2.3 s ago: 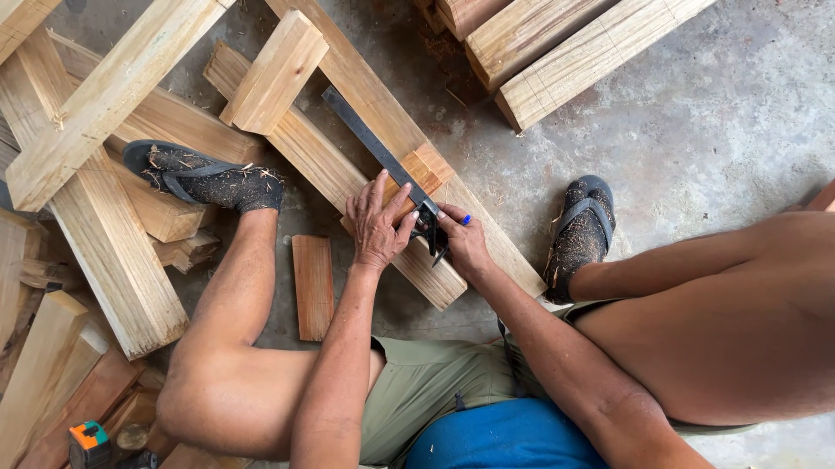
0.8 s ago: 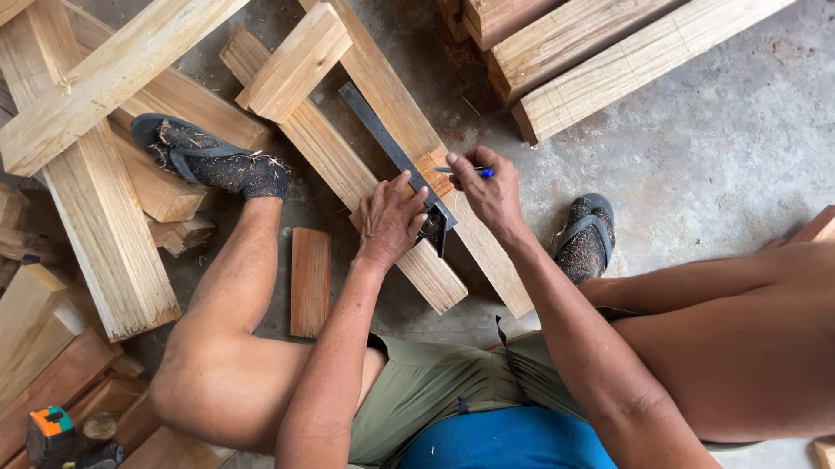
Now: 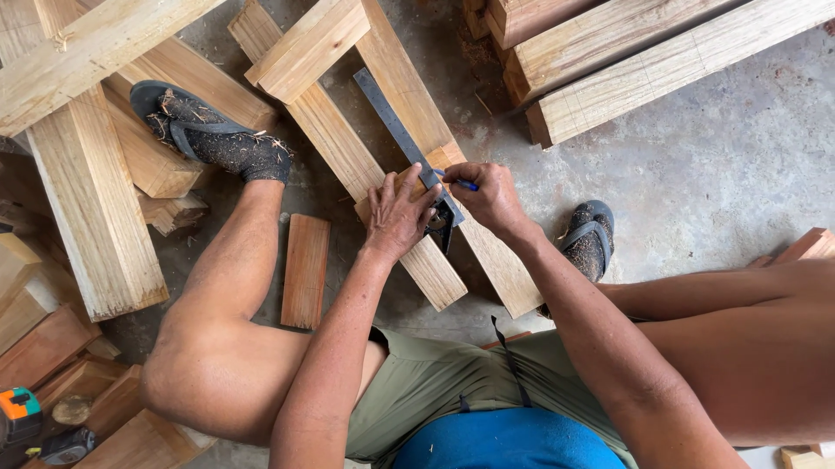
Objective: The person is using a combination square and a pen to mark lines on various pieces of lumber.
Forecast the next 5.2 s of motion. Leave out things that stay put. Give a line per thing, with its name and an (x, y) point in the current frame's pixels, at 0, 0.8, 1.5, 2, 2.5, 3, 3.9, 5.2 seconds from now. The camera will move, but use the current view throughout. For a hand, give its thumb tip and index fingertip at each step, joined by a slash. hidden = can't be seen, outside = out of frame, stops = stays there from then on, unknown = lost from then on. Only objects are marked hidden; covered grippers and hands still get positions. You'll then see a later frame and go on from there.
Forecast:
combination square: (412, 152) (416, 155) (418, 157) (418, 155) (420, 154) (422, 158) (426, 154) (474, 119)
blue ballpoint pen: (458, 181) (466, 188) (479, 216) (480, 213) (483, 211) (485, 162) (487, 182) (536, 146)
left hand: (430, 211)/(439, 190) (431, 212)/(440, 188) (434, 210)/(440, 188) (435, 210)/(440, 187) (438, 209)/(443, 187) (439, 211)/(446, 189) (443, 207)/(447, 187) (394, 177)/(380, 154)
right hand: (451, 186)/(447, 176) (461, 191)/(456, 183) (457, 207)/(446, 203) (457, 206)/(447, 202) (460, 204)/(450, 201) (467, 157)/(467, 155) (477, 188)/(471, 179) (508, 151)/(500, 150)

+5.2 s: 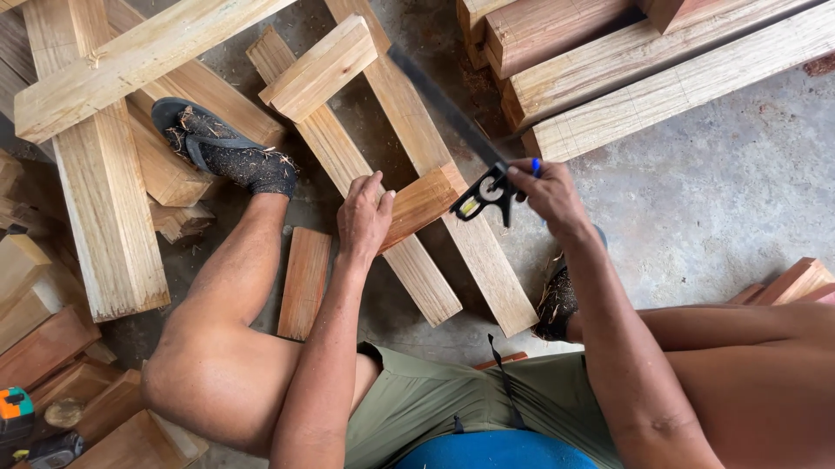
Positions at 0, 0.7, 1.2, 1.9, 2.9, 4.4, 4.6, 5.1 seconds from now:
combination square: (478, 143) (467, 127) (426, 189) (385, 192) (380, 180) (371, 190) (371, 188) (372, 170)
blue ballpoint pen: (535, 171) (530, 182) (491, 203) (446, 228) (450, 246) (446, 243) (448, 238) (361, 203)
short orange-brown notched wood block: (417, 205) (414, 202) (368, 217) (368, 217) (377, 215) (382, 216) (381, 214) (351, 225)
left hand: (400, 196)/(386, 174) (409, 229)/(407, 180) (453, 209)/(432, 156) (382, 223)/(392, 199) (435, 232)/(439, 193) (437, 248)/(431, 192) (436, 248)/(430, 192) (432, 243)/(433, 201)
right hand: (509, 174)/(501, 174) (501, 160)/(491, 157) (436, 192)/(438, 181) (435, 251)/(431, 218) (440, 251)/(436, 224) (435, 249)/(430, 221) (436, 247)/(433, 219) (352, 191)/(362, 201)

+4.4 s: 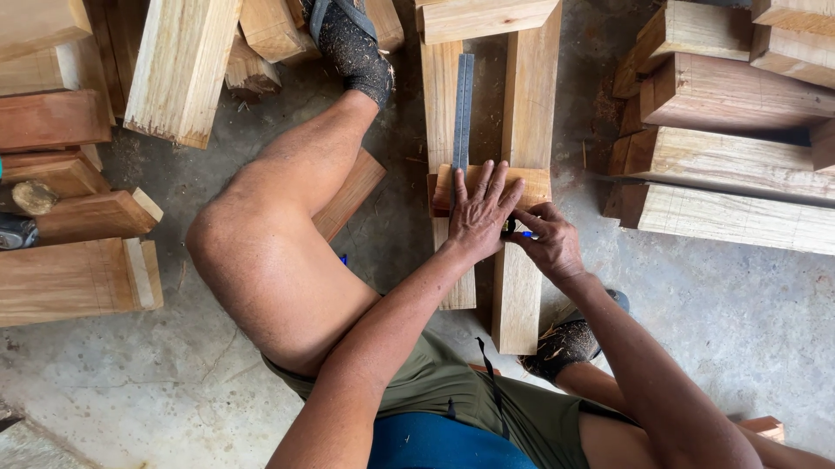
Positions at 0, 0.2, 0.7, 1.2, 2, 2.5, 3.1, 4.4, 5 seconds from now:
combination square: (461, 158) (462, 155) (462, 137) (459, 140) (464, 121) (466, 161) stops
blue ballpoint pen: (522, 234) (527, 230) (470, 168) (436, 179) (432, 148) (529, 214) (515, 232) stops
short orange-brown notched wood block: (492, 189) (492, 187) (446, 188) (518, 185) (524, 187) (492, 191) (505, 199) (498, 197) (498, 197)
left hand: (504, 236)/(521, 178) (504, 236)/(521, 179) (496, 230)/(513, 188) (513, 215)/(520, 178) (503, 224)/(518, 187) stops
right hand: (508, 237)/(512, 208) (511, 235)/(517, 206) (468, 154)/(469, 167) (430, 181)/(442, 174) (433, 158)/(429, 151) (516, 225)/(518, 203) (507, 247)/(510, 216) stops

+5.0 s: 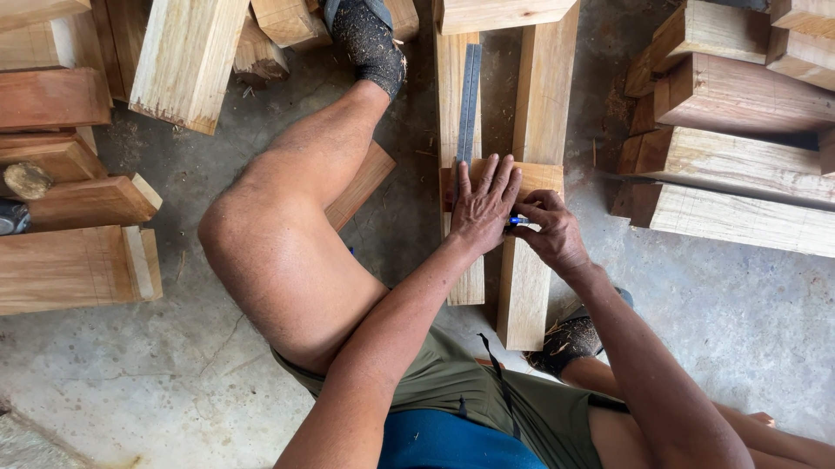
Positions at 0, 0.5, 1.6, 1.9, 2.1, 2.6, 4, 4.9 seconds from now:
combination square: (465, 149) (464, 150) (464, 130) (453, 120) (447, 107) (564, 80) (583, 118) (529, 133)
blue ballpoint pen: (521, 220) (545, 180) (442, 169) (429, 150) (452, 133) (590, 163) (624, 198) (567, 210)
short orange-brown notched wood block: (506, 182) (503, 186) (535, 184) (526, 184) (532, 184) (518, 180) (504, 174) (522, 167)
left hand: (504, 217)/(516, 167) (500, 215)/(517, 167) (500, 215)/(511, 177) (504, 210)/(511, 169) (495, 229)/(507, 178) (567, 121)/(547, 93) (475, 216)/(461, 163) (530, 189)/(533, 151)
right hand: (508, 233)/(510, 205) (531, 173)/(526, 172) (435, 172)/(445, 165) (430, 162)/(432, 153) (455, 136)/(452, 127) (592, 130)/(561, 138) (609, 177)/(600, 163) (552, 194)/(542, 184)

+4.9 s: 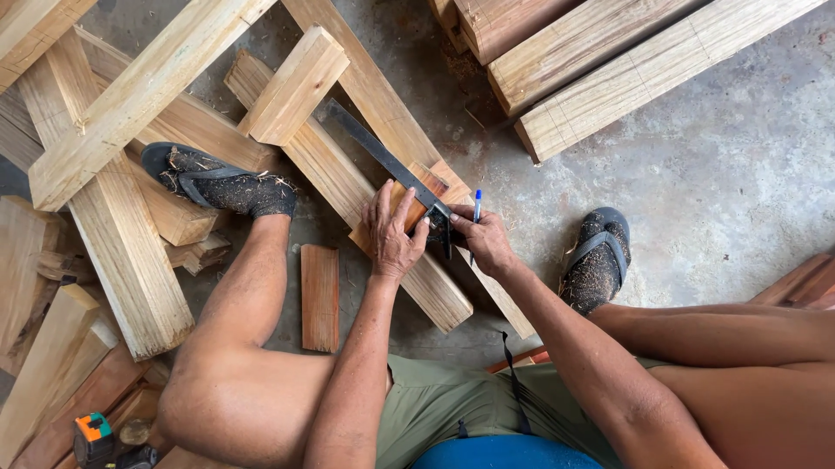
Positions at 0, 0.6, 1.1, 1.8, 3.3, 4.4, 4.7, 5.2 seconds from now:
blue ballpoint pen: (475, 221) (472, 230) (470, 230) (483, 188) (465, 197) (438, 181) (495, 181) (466, 219)
left hand: (426, 221)/(411, 188) (424, 221)/(422, 193) stops
right hand: (453, 215)/(444, 208) (453, 215)/(439, 206) (454, 215)/(440, 206) (464, 180)/(468, 198) (452, 207)/(447, 199) (424, 182)/(422, 172) (478, 182)/(471, 191) (450, 214)/(445, 209)

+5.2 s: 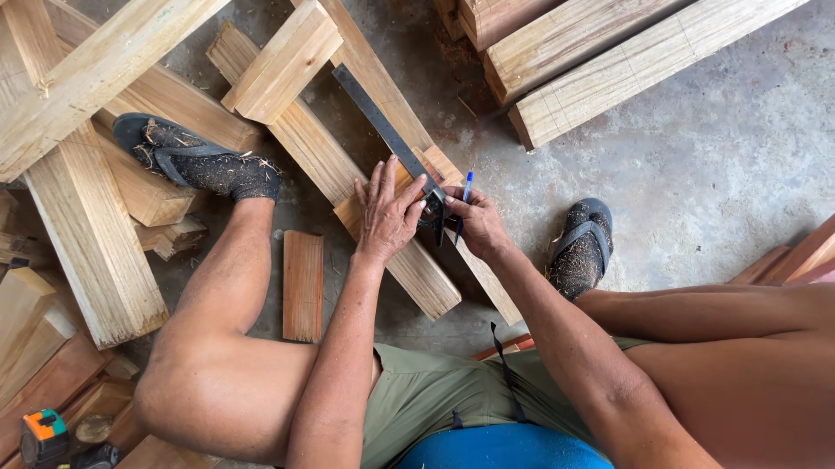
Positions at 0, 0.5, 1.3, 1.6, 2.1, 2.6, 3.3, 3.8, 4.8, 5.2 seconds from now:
combination square: (401, 151) (403, 149) (404, 147) (405, 148) (403, 147) (404, 150) (407, 147) (411, 147) (413, 160) (325, 206)
blue ballpoint pen: (465, 202) (466, 201) (466, 202) (467, 202) (474, 177) (448, 149) (451, 161) (463, 172) (456, 199) (357, 253)
short orange-brown notched wood block: (402, 186) (404, 186) (404, 184) (405, 184) (405, 185) (394, 192) (396, 196) (400, 190) (397, 188) (375, 190)
left hand: (422, 204)/(425, 176) (423, 203)/(426, 177) (424, 201)/(427, 179) (424, 203)/(428, 180) (426, 201)/(428, 179) (428, 201)/(429, 182) (431, 202)/(431, 182) (433, 199)/(433, 181) (417, 197)/(408, 176) (344, 226)/(330, 197)
right hand: (449, 197)/(443, 191) (450, 195)/(443, 190) (450, 195)/(445, 189) (451, 195)/(445, 190) (459, 175)/(457, 183) (428, 149)/(432, 144) (443, 165)/(439, 156) (456, 179)/(455, 175) (440, 209)/(437, 210) (342, 275)/(346, 235)

